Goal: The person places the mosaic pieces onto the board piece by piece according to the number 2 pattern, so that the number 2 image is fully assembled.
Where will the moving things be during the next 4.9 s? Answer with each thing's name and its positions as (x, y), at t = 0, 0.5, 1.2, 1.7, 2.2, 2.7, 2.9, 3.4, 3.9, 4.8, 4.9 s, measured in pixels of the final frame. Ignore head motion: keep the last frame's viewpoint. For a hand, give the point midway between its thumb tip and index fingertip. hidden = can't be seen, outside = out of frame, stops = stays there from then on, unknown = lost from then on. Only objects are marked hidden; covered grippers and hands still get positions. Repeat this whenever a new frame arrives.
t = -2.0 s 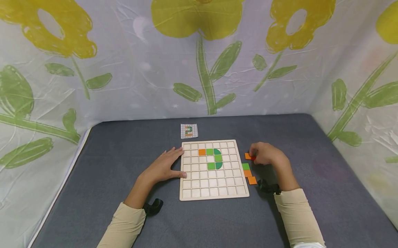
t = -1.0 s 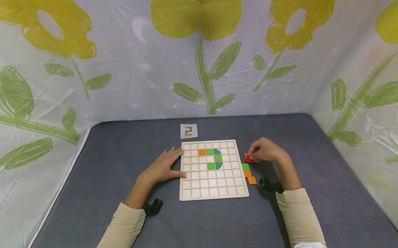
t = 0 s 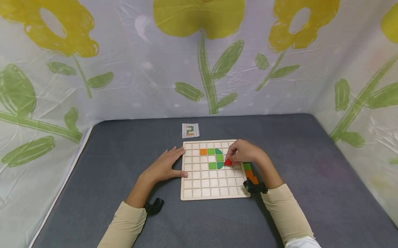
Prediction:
red quarter-circle tile: (228, 163) (218, 162) (205, 165) stops
green square tile: (248, 167) (248, 167) (248, 167) (248, 167) (247, 167) (246, 167) (246, 167) (243, 165) (232, 169) (215, 174) (214, 174)
right hand: (225, 159) (215, 159) (202, 162) (202, 166) (225, 165) (244, 167) (244, 166) (240, 164) (228, 167) (213, 171) (212, 171)

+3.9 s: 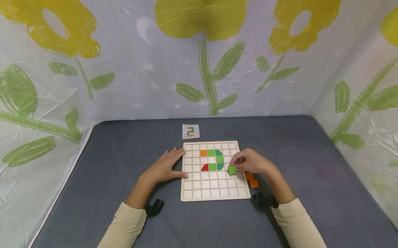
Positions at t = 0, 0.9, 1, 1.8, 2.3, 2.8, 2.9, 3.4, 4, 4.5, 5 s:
green square tile: (232, 170) (215, 175) (214, 175) (206, 175) stops
orange square tile: (250, 157) (250, 157) (250, 157) (250, 157) (250, 157) (250, 157) (250, 157) (250, 158) (250, 158) (249, 159) (242, 162)
right hand: (229, 168) (213, 172) (212, 172) (205, 172) (204, 172) (235, 156) (242, 155) (246, 158) (248, 156) (246, 157) (239, 159)

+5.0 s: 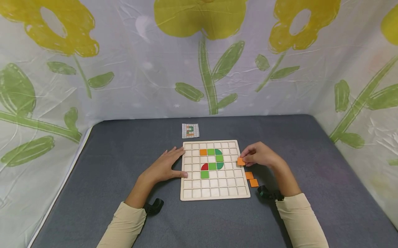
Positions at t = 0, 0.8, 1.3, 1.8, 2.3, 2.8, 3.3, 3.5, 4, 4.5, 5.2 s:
orange square tile: (241, 161) (224, 172) (214, 179) (206, 183) stops
orange square tile: (254, 183) (254, 183) (254, 183) (254, 183) (254, 183) (254, 183) (254, 183) (254, 183) (246, 160) stops
orange square tile: (249, 176) (249, 176) (249, 176) (249, 176) (249, 176) (249, 176) (249, 175) (248, 175) (245, 157) (243, 152) (243, 152)
right hand: (238, 159) (222, 169) (212, 176) (205, 180) (204, 179) (203, 180) (237, 172) (246, 176) (240, 161) (241, 157) (241, 161)

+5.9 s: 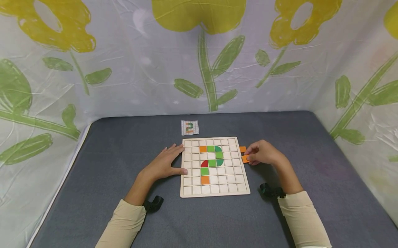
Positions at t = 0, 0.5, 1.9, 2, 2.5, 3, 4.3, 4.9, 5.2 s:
orange square tile: (246, 159) (243, 161) (220, 176) (219, 177) (214, 179) stops
right hand: (243, 157) (239, 159) (218, 174) (217, 175) (213, 177) (215, 174) (240, 151) (241, 151) (239, 153)

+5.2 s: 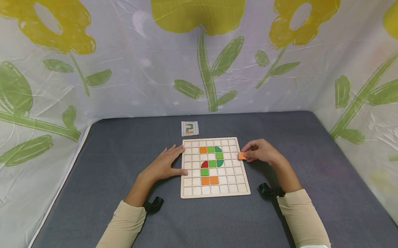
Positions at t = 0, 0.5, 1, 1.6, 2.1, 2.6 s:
orange square tile: (243, 156) (239, 160) (234, 166) (228, 172) (224, 176) hidden
right hand: (239, 153) (235, 157) (231, 163) (225, 170) (222, 173) unknown

